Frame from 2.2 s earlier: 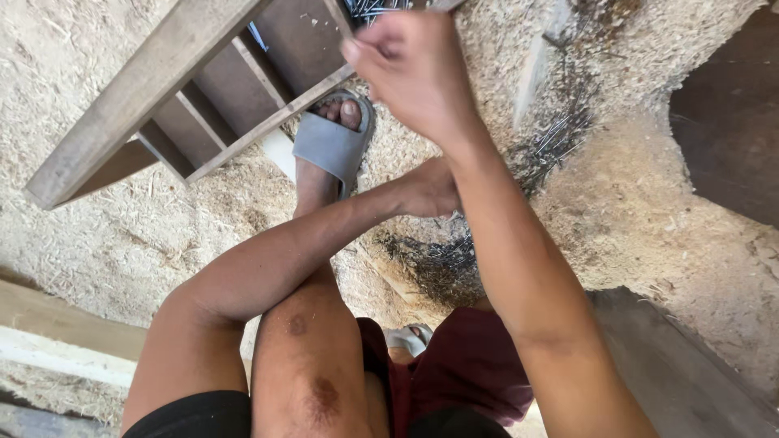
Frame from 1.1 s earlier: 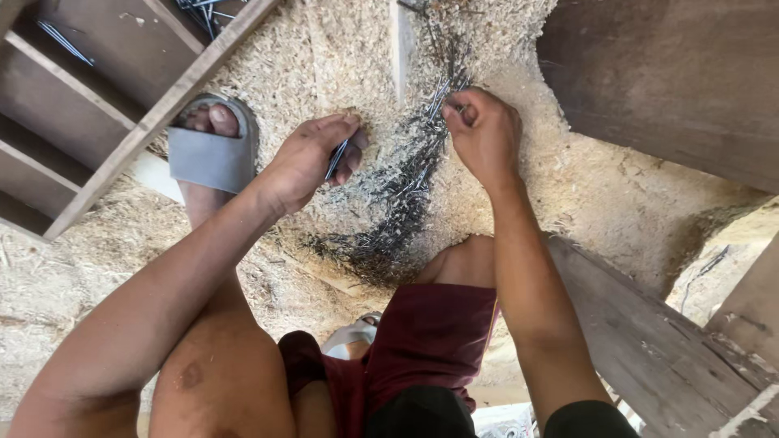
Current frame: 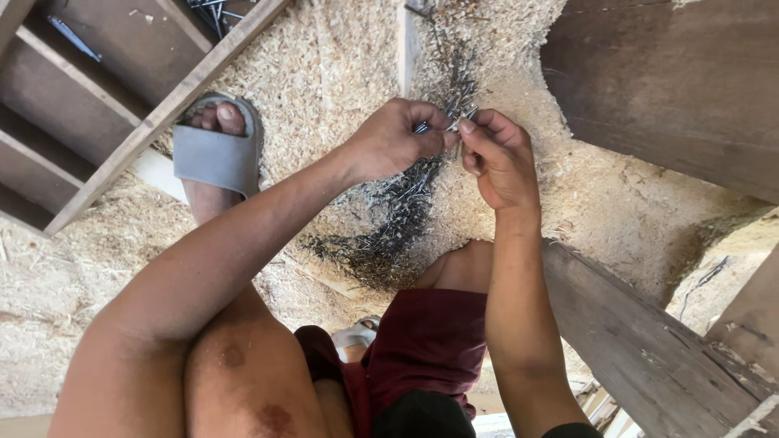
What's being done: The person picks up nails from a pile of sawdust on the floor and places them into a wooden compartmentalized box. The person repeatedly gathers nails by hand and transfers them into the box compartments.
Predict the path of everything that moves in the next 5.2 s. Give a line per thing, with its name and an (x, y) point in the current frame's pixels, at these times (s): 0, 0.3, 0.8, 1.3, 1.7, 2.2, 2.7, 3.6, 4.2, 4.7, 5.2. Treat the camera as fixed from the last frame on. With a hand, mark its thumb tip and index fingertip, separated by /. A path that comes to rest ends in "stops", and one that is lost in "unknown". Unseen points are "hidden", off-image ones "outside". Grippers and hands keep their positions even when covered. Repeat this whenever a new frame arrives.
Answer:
bunch of steel nails: (420, 128) (416, 130) (400, 167) (380, 151) (377, 154) (369, 158) (386, 160) (377, 163) (373, 156) (375, 149) (367, 150)
left hand: (450, 141)/(444, 144) (443, 137)/(447, 143) (425, 133)/(436, 156) (386, 118)/(399, 153) (383, 108)/(407, 135) (381, 115)/(397, 145) (403, 128)/(415, 147) (400, 138)/(416, 149) (357, 84)/(415, 121) (385, 112)/(402, 144) (377, 120)/(411, 130)
right hand: (467, 125)/(469, 126) (472, 126)/(469, 117) (446, 149)/(444, 149) (440, 127)/(445, 128) (434, 145)/(435, 147) (449, 111)/(452, 118) (449, 126)/(449, 129) (474, 75)/(480, 60) (443, 80)/(447, 78) (447, 98)/(450, 92) (450, 104)/(455, 100)

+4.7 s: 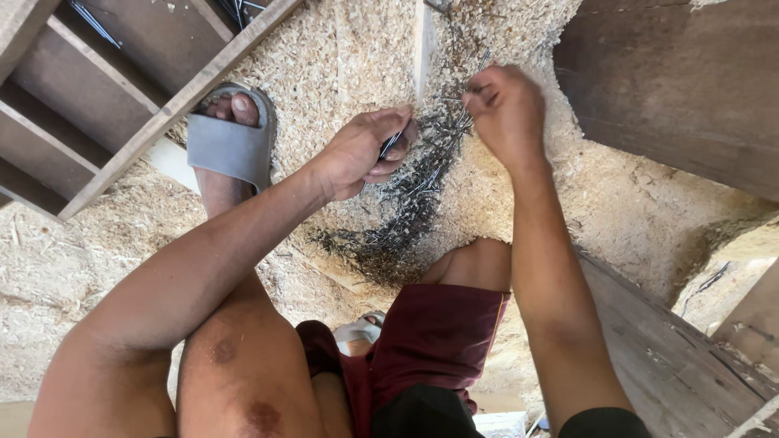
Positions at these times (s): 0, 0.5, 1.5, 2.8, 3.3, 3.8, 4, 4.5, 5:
bunch of steel nails: (391, 144) (382, 144) hidden (379, 155) (376, 152) (385, 158) (383, 150) (379, 161) (383, 161)
left hand: (402, 107)/(417, 140) (393, 115)/(426, 126) (406, 104)/(411, 140) (402, 118)/(408, 149) (398, 112)/(409, 139) (406, 131)/(398, 163) (401, 127)/(392, 162) (399, 124)/(409, 153) (404, 140)/(385, 173)
right hand: (461, 96)/(465, 90) (463, 103)/(469, 99) (486, 65)/(484, 66) (484, 93)/(488, 96) (481, 86)/(485, 89) (472, 105)/(486, 110) (467, 117)/(483, 124) (428, 173)/(428, 168) (462, 108)/(474, 103)

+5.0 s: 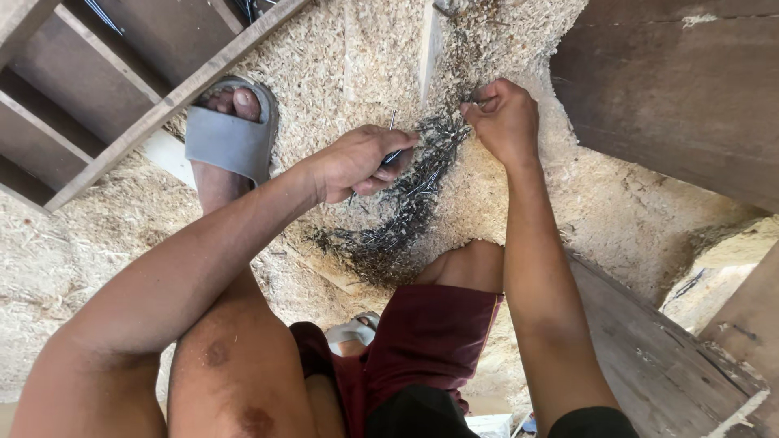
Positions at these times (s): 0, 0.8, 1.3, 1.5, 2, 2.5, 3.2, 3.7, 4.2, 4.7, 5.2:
bunch of steel nails: hidden hidden hidden hidden hidden hidden hidden hidden (428, 133) (388, 141) (357, 148)
few thin steel nails: (470, 106) (475, 125) (445, 135) (443, 148) hidden hidden hidden hidden hidden hidden hidden
left hand: (413, 137)/(392, 168) (411, 126)/(413, 161) (433, 157)/(427, 161) (427, 172)/(425, 176) outside outside unknown
right hand: (465, 110)/(476, 106) (480, 117)/(484, 104) (451, 136)/(454, 128) (468, 121)/(469, 101) (440, 155)/(430, 149) (452, 70)/(458, 71) (501, 104)/(506, 102) (475, 98)/(480, 102) (421, 140)/(425, 134) (389, 152)/(387, 149) (445, 131)/(446, 119)

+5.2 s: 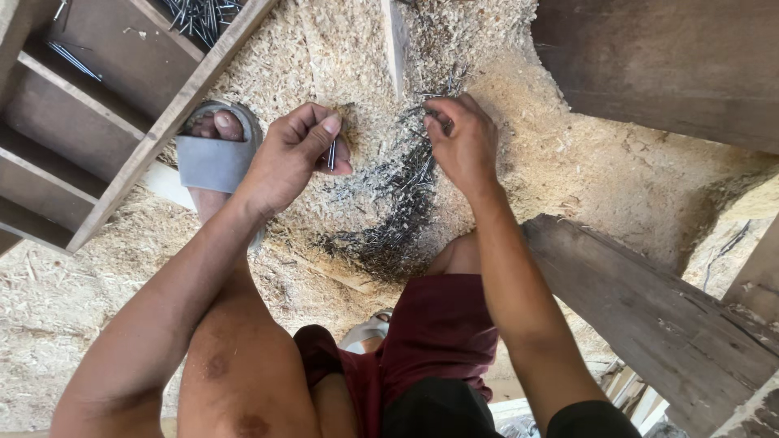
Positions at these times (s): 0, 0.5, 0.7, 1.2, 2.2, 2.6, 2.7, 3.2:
bunch of steel nails: (332, 153) (338, 140) (347, 147) (336, 166) (344, 169) (365, 164) (362, 159) (369, 175)
few thin steel nails: hidden hidden hidden hidden (419, 169) (406, 175) (417, 176) (413, 184)
left hand: (333, 118)/(343, 132) (361, 143)/(360, 158) (371, 145)/(374, 162) (348, 132)/(366, 146) (355, 134)/(369, 156) (396, 175)/(396, 175) (390, 172)/(391, 173) (397, 192)/(398, 184)
right hand: (426, 121)/(425, 109) (421, 149)/(424, 150) (394, 174)/(393, 176) (428, 141)/(431, 140) (417, 172)/(426, 165) (411, 185)/(413, 177) (418, 179)/(416, 170) (430, 172)/(427, 153)

